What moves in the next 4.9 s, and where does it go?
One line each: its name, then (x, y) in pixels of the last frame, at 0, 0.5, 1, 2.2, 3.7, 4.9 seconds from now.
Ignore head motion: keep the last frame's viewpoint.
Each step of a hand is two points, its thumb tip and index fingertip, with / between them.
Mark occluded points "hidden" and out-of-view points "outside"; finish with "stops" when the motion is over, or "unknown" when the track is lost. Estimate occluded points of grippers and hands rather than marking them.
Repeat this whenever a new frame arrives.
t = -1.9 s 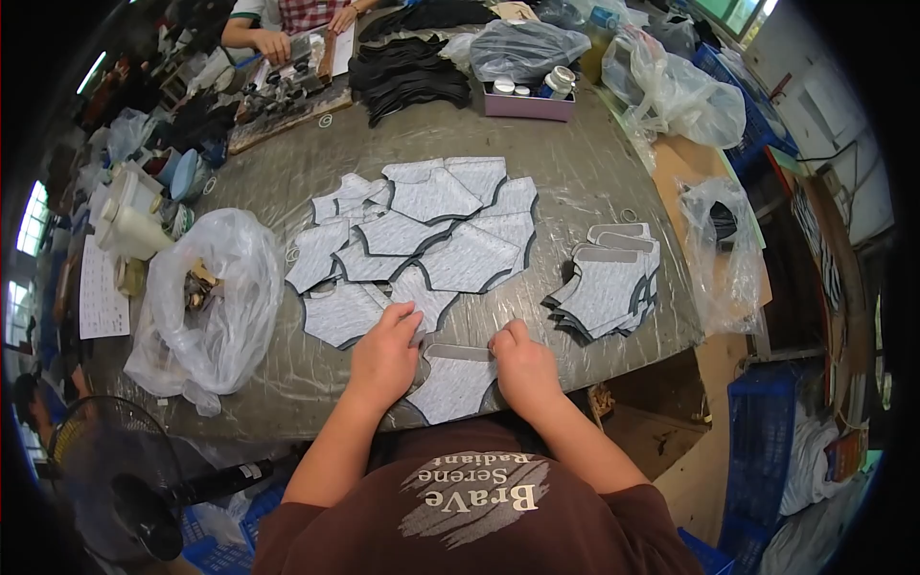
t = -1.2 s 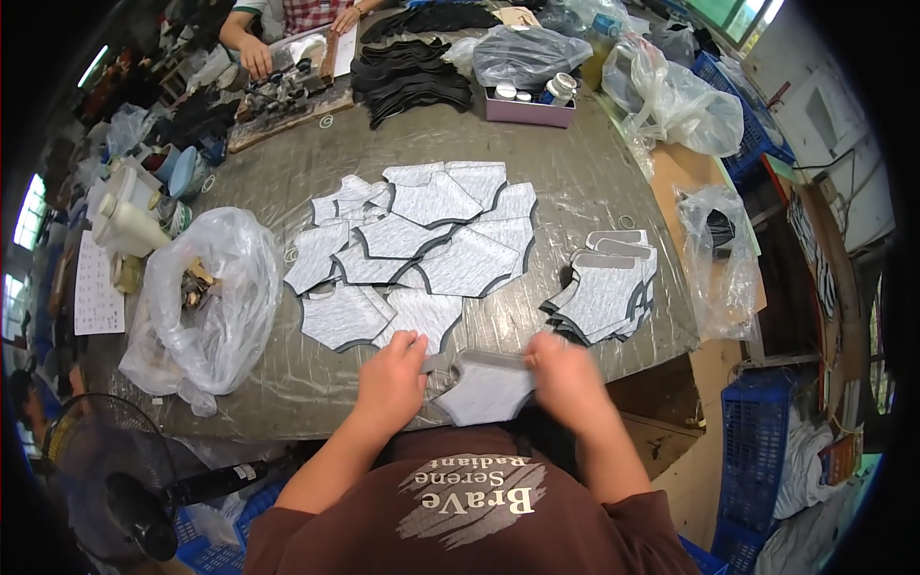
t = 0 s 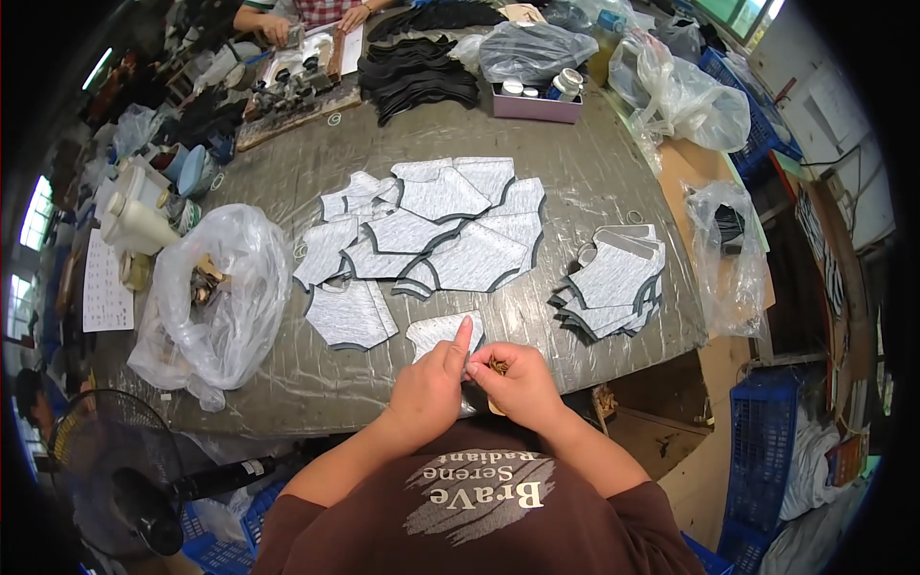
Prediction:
light gray fabric panel: (441, 339) (441, 339) (441, 339) (441, 339) (441, 339) (482, 368)
gray adhesive strip: hidden (468, 384) (495, 398) (486, 419) (441, 321) (472, 338)
left hand: (456, 376)/(465, 320) (476, 394)/(485, 338) (460, 397)/(459, 393) (471, 406)/(474, 398) (411, 329)/(408, 329) (447, 335)/(441, 329)
right hand: (467, 370)/(466, 371) (482, 381)/(483, 384) (558, 378)/(553, 383) (482, 395)/(482, 405) (547, 390)/(549, 382) (513, 339)/(514, 321)

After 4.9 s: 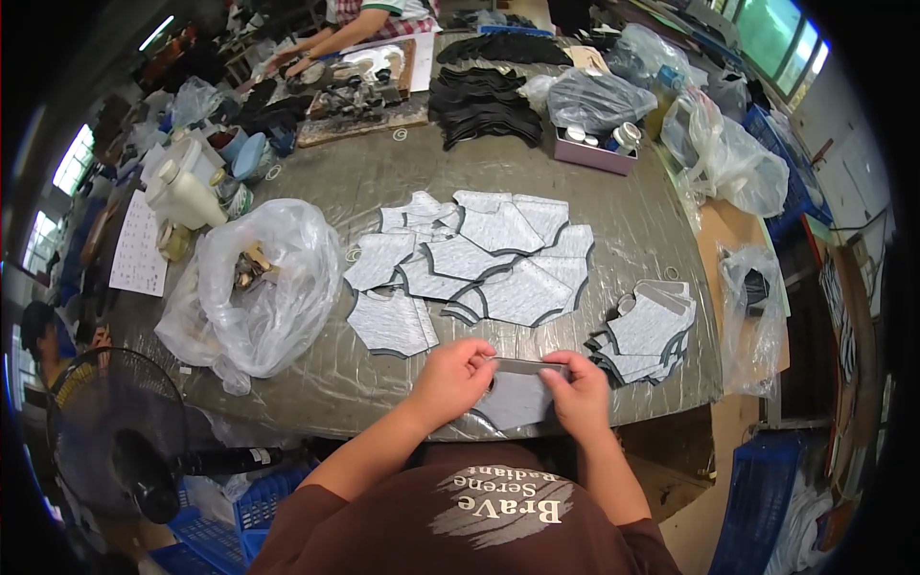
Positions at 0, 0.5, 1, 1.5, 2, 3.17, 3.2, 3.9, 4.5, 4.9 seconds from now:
light gray fabric panel: (515, 397) (644, 343) (619, 351) (619, 351) (604, 354) (585, 362) stops
light gray fabric panel: hidden hidden (474, 333) (473, 368) stops
stack of gray fabric panels: (644, 345) (644, 345) (644, 345) (644, 345) (646, 322) stops
gray adhesive strip: (520, 367) (559, 353) (598, 337) stops
left hand: (486, 361)/(481, 355) (437, 287)/(471, 254) (454, 376)/(467, 338) (295, 281)/(295, 281) (303, 263)/(296, 264) (397, 375)/(392, 369) (399, 376)/(394, 370) (430, 382)/(427, 379) (230, 252)/(228, 241) (248, 270)/(239, 255)
right hand: (547, 373)/(550, 357) (600, 342)/(608, 319) (523, 361)/(532, 330) (520, 372)/(522, 354) (597, 367)/(604, 342) (459, 396)/(453, 384) (462, 393)/(455, 384) (446, 393)/(433, 390) (441, 386)/(424, 378) (442, 389)/(424, 381)

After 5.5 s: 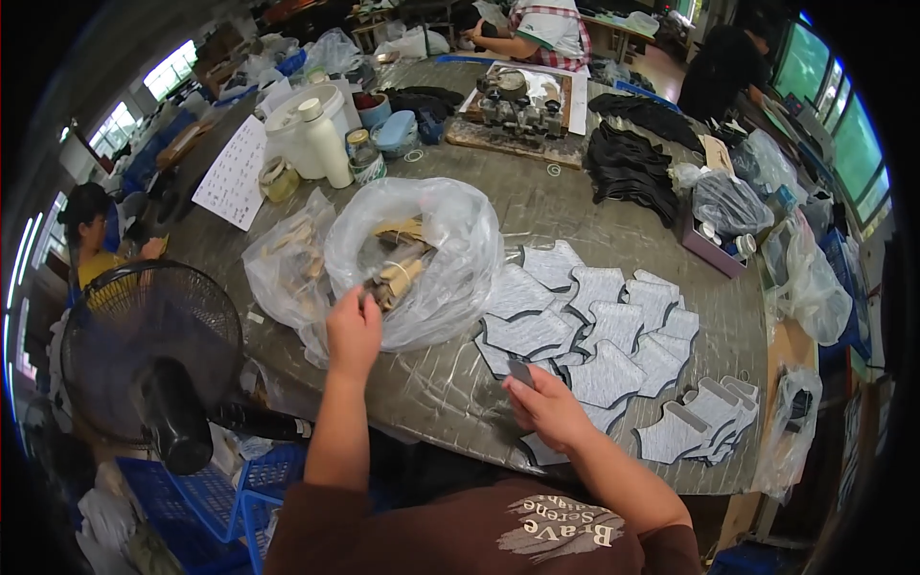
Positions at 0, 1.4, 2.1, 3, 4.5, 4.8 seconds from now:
banded bundle of gray and tan strips: (394, 279) (454, 326) (460, 328) (432, 303) (430, 316) (430, 316)
small bunch of gray strips: (522, 375) hidden hidden (500, 366) (507, 390) (511, 399)
left hand: (369, 300)/(364, 293) (461, 357)/(456, 315) (464, 363)/(453, 311) (442, 336)/(410, 306) (500, 391)/(500, 373) (499, 392)/(501, 379)
right hand: (508, 384)/(500, 388) (469, 370)/(463, 334) (471, 363)/(456, 339) (520, 377)/(517, 367) (507, 395)/(508, 401) (507, 397)/(508, 402)

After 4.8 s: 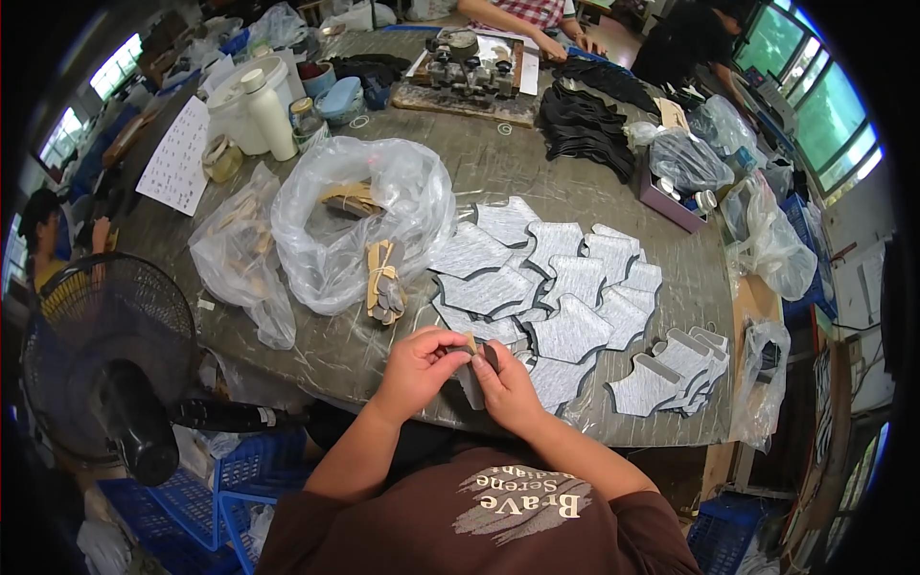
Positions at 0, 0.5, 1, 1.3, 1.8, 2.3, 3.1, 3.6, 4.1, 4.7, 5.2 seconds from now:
banded bundle of gray and tan strips: (384, 282) (384, 282) (384, 282) (384, 282) (384, 282) (387, 281) (417, 264) (409, 266) stops
small bunch of gray strips: (476, 362) (473, 374) (466, 383) (455, 392) (457, 390) (450, 333) (459, 303) (464, 286) (496, 340) (499, 329) (422, 363)
left hand: (463, 356)/(463, 342) (436, 380)/(430, 375) (441, 376)/(438, 373) (443, 376)/(442, 370) (461, 370)/(468, 357) (368, 288)/(365, 275) (422, 303)/(416, 272) (439, 307)/(421, 265) (441, 347)/(456, 330) (470, 373)/(475, 361) (407, 385)/(429, 361)
right hand: (472, 360)/(473, 366) (470, 358)/(458, 369) (462, 368)/(451, 385) (454, 371)/(443, 391) (429, 398)/(437, 412) (428, 340)/(434, 335) (434, 291)/(435, 279) (472, 294)/(468, 283) (489, 346)/(486, 337) (467, 329)/(470, 330) (423, 376)/(425, 361)

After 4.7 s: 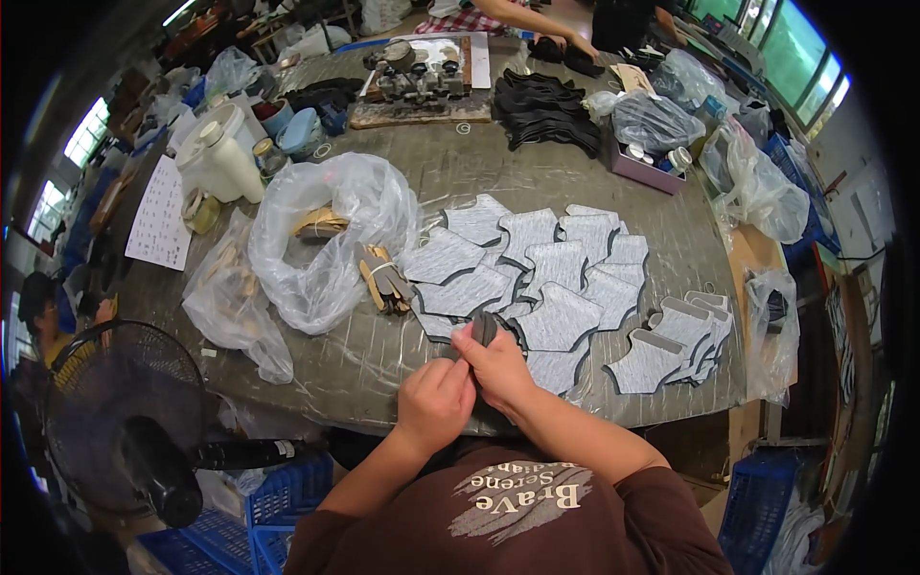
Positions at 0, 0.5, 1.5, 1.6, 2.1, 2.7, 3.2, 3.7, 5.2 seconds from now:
light gray fabric panel: (558, 318) (558, 318) (571, 315) (564, 324) (591, 326) (591, 326) (591, 326) (591, 326) (566, 335)
small bunch of gray strips: (483, 331) (415, 376) (446, 372) (460, 367) (529, 376) (530, 374) (512, 363) (495, 306) (511, 311)
left hand: (461, 378)/(463, 366) (404, 399)/(419, 373) (436, 325)/(435, 307) (457, 329)/(459, 314) (529, 383)/(532, 349) (538, 390)/(548, 366) (526, 368)/(528, 360) (511, 316)/(508, 318) (511, 317)/(506, 311)
right hand: (452, 335)/(456, 335) (419, 387)/(419, 372) (505, 389)/(524, 340) (515, 408)/(527, 363) (548, 381)/(549, 375) (550, 377)/(546, 381) (565, 357)/(569, 362) (557, 350)/(564, 340) (563, 350)/(566, 341)

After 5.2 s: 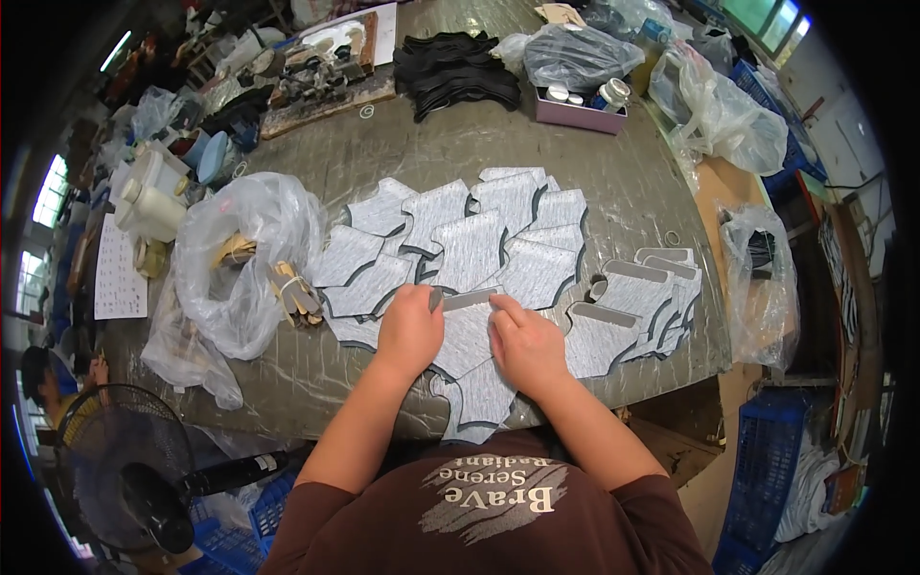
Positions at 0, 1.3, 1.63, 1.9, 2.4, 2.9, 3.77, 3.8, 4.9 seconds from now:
light gray fabric panel: (464, 333) (573, 356) (618, 311) (627, 285) (612, 277) stops
light gray fabric panel: (484, 394) (484, 394) (484, 394) (484, 394) (557, 345) (537, 368) (530, 391) stops
light gray fabric panel: (466, 424) (466, 424) (466, 424) (466, 424) (477, 408) (470, 371) (458, 366) stops
stack of gray fabric panels: (658, 299) (662, 296) (663, 280) (663, 254) (661, 271) stops
small bunch of gray strips: (434, 299) (464, 352) (493, 371) (491, 377) hidden hidden (485, 396) (485, 395) (454, 353)
gray adhesive strip: (469, 299) (586, 311) (621, 292) (633, 253) (594, 261) stops
left hand: (435, 306)/(430, 300) (481, 369)/(478, 344) (495, 387)/(501, 359) (491, 398)/(501, 367) (478, 386)/(496, 357) (478, 413)/(495, 387) (512, 438)/(507, 353) (513, 439)/(508, 354) (477, 357)/(472, 358)
right hand: (498, 334)/(498, 324) (594, 310)/(600, 306) (604, 324)/(616, 297) (623, 286)/(627, 269) (587, 325)/(603, 312) (557, 361)/(575, 337) (497, 393)/(495, 394) (496, 394)/(494, 395) (545, 381)/(549, 372)

